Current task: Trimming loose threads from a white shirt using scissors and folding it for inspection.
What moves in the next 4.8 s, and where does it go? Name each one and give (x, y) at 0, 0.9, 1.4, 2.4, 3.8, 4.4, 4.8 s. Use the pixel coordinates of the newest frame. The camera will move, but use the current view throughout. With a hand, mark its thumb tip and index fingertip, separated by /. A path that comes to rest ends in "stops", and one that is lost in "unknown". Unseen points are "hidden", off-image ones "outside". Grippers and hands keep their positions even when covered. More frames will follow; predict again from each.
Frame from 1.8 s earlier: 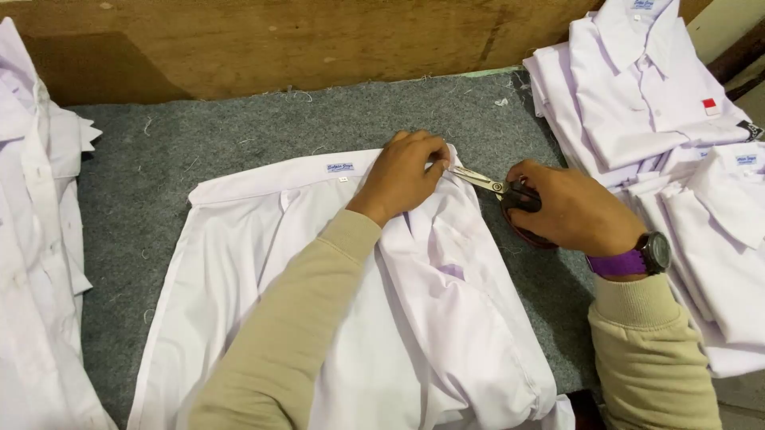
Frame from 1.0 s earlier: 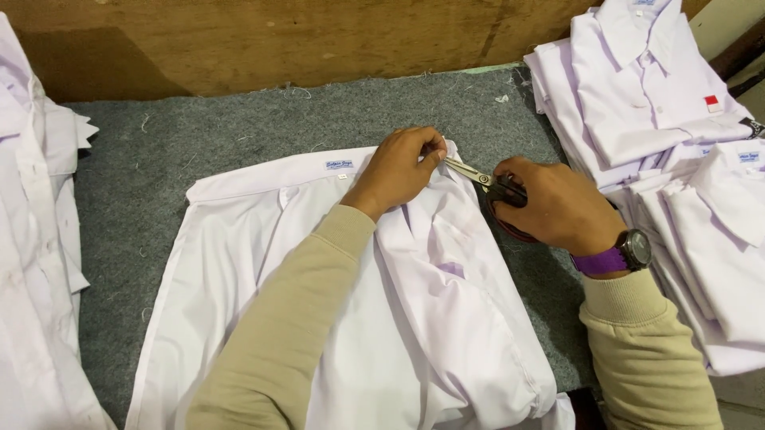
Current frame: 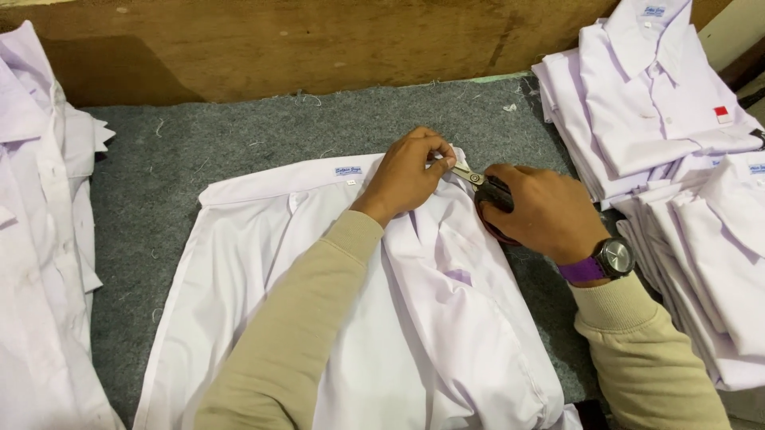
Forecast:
scissors with dark red handles: (483, 184) (478, 184) (478, 185) (475, 182) (499, 152) (508, 156) (519, 151)
left hand: (448, 163)/(451, 161) (447, 162)/(450, 167) (448, 163)/(449, 167) (448, 162)/(447, 169) (175, 187)/(198, 186) (201, 215)/(201, 182) (211, 202)/(202, 173)
right hand: (484, 205)/(490, 174) (479, 205)/(485, 173) (479, 202)/(483, 175) (473, 201)/(479, 173) (490, 166)/(512, 150) (512, 175)/(515, 150) (519, 172)/(535, 145)

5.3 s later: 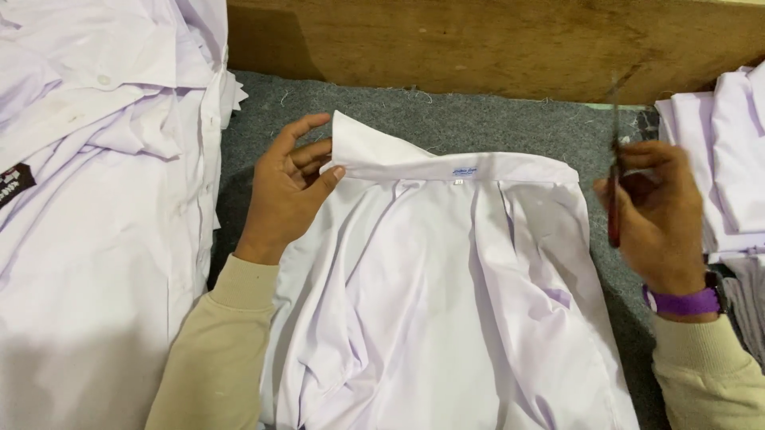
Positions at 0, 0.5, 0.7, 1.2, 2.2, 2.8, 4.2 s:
scissors with dark red handles: (616, 155) (419, 252) (419, 256) (421, 256) (418, 259) (418, 264) (424, 252)
white collared shirt: (445, 305) (442, 319) (442, 330) stops
left hand: (344, 169)/(329, 120) (371, 187)/(366, 168) (376, 192)/(374, 174) (373, 197)/(379, 180) (348, 187)/(368, 170) (362, 208)/(373, 175) (379, 199)/(378, 158)
right hand: (598, 182)/(627, 153) (446, 265)/(405, 254) (446, 268)/(409, 261) (446, 269)/(411, 260) (443, 277)/(407, 263) (444, 283)/(411, 262) (440, 274)/(416, 251)

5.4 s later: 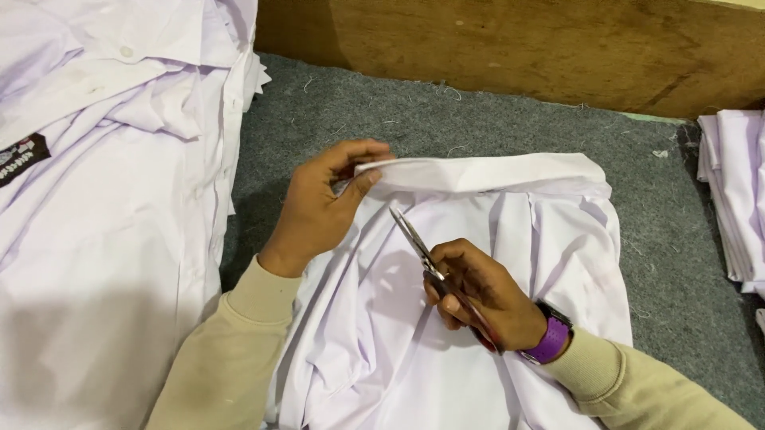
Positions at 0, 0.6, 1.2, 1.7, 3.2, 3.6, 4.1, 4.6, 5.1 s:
scissors with dark red handles: (438, 275) (593, 152) (670, 100) (649, 147) (494, 189) (536, 132) (529, 140) (491, 216) (523, 311)
white collared shirt: (454, 339) (455, 313) (478, 264) (457, 271) (463, 270) (485, 231) stops
left hand: (381, 173)/(387, 149) (355, 172)/(355, 147) (358, 49)/(348, 53) (355, 144)/(304, 103) (381, 146)/(378, 134) (360, 97)/(351, 73) (314, 121)/(293, 118) (410, 218)/(412, 202) (449, 335)/(470, 293)
right hand: (446, 301)/(432, 270) (555, 186)/(596, 143) (676, 126)/(699, 81) (628, 180)/(675, 132) (491, 213)/(506, 176) (530, 158)/(554, 120) (527, 165)/(544, 129) (479, 249)/(495, 205) (535, 346)/(519, 290)

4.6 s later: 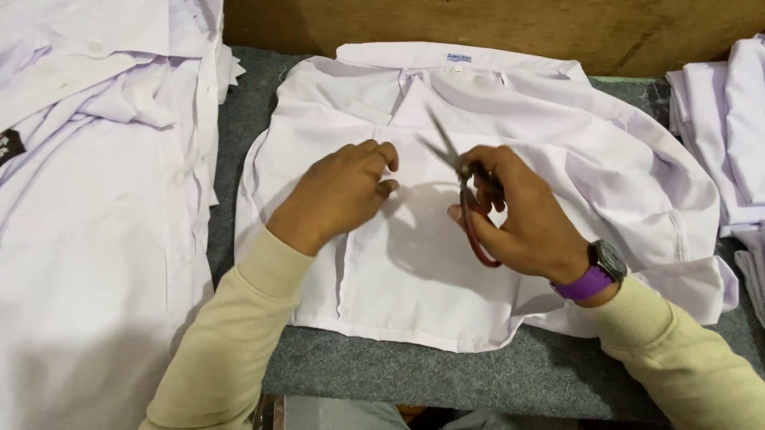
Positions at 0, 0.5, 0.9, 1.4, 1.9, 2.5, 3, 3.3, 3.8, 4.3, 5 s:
scissors with dark red handles: (464, 177) (505, 269) (525, 205) (533, 165) (489, 249) (494, 289) (483, 290) (481, 289) (477, 289) (469, 291) (465, 290)
white collared shirt: (454, 197) (460, 198) (466, 189) (463, 178) (473, 179) (467, 185) stops
left hand: (387, 189)/(389, 173) (435, 299)/(454, 258) (397, 324)/(448, 220) (413, 283)/(447, 198) (413, 273)/(418, 268) (400, 288)/(402, 290) (399, 291)/(396, 291) (401, 285)/(397, 292) (405, 289)/(392, 296) stops
right hand: (455, 210)/(467, 165) (518, 301)/(499, 249) (530, 232)/(531, 190) (516, 216)/(542, 144) (493, 271)/(478, 244) (514, 310)/(483, 276) (505, 310)/(477, 277) (502, 311)/(475, 274) (500, 312)/(475, 276) (489, 313)/(469, 277) (483, 310)/(468, 278)

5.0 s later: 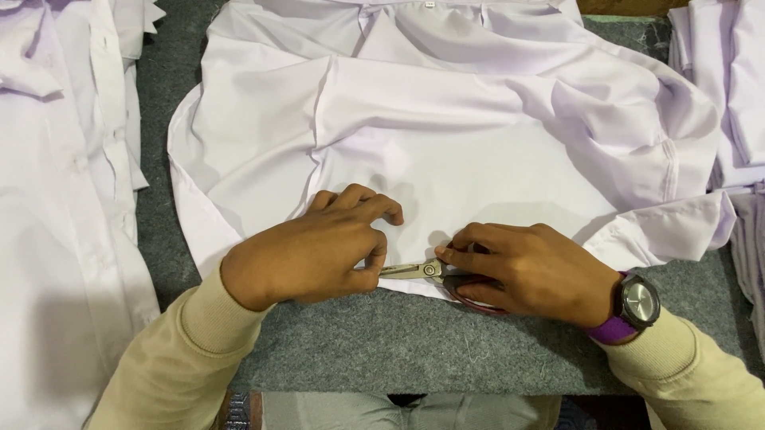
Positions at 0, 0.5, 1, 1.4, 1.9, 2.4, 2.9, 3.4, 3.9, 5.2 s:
scissors with dark red handles: (439, 272) (432, 273) (430, 273) (429, 275) (426, 276) (425, 277) (441, 277) (490, 181) stops
left hand: (375, 275)/(363, 285) (377, 275)/(363, 285) (376, 274)/(363, 282) (377, 274)/(360, 284) (378, 275)/(363, 284) (380, 274)/(365, 283) (371, 251)/(371, 259) (393, 286)/(428, 285) (404, 277)/(395, 280) outside
right hand: (457, 294)/(441, 259) (452, 295)/(434, 258) (444, 295)/(427, 256) (444, 295)/(426, 257) (440, 298)/(422, 259) (438, 299)/(419, 257) (458, 299)/(436, 255) (504, 210)/(498, 163) (499, 201)/(494, 166) (494, 206)/(487, 167)

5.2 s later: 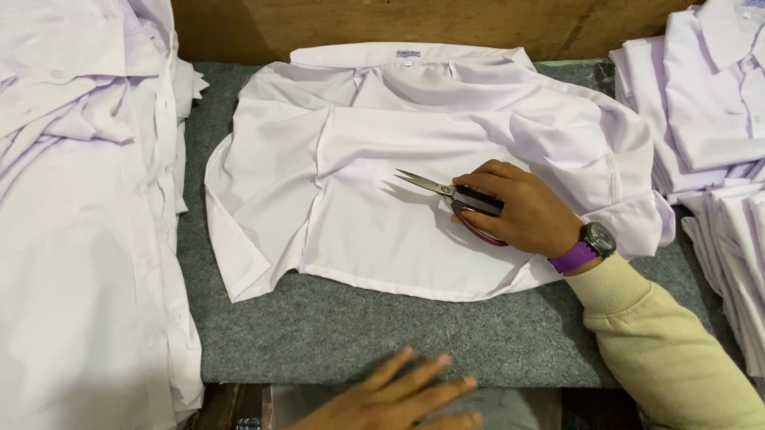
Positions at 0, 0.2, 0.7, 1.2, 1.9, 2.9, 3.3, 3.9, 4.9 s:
scissors with dark red handles: (454, 195) (454, 193) (474, 162) (515, 134) (415, 166) (392, 239) (389, 251) stops
white collared shirt: (424, 177) (424, 177) (418, 176) (422, 168) (422, 160) (416, 157) stops
left hand: outside/(479, 415) (418, 389)/(432, 328) (309, 138)/(290, 121) (296, 122)/(291, 108) (318, 152)/(317, 131) (324, 230)/(324, 220) (317, 252)/(328, 231) (319, 261)/(325, 230) (327, 202)/(333, 201)
right hand: (463, 214)/(455, 182) (462, 213)/(454, 181) (473, 187)/(476, 140) (514, 160)/(510, 116) (412, 192)/(415, 144) (401, 256)/(382, 215) (406, 264)/(392, 232) stops

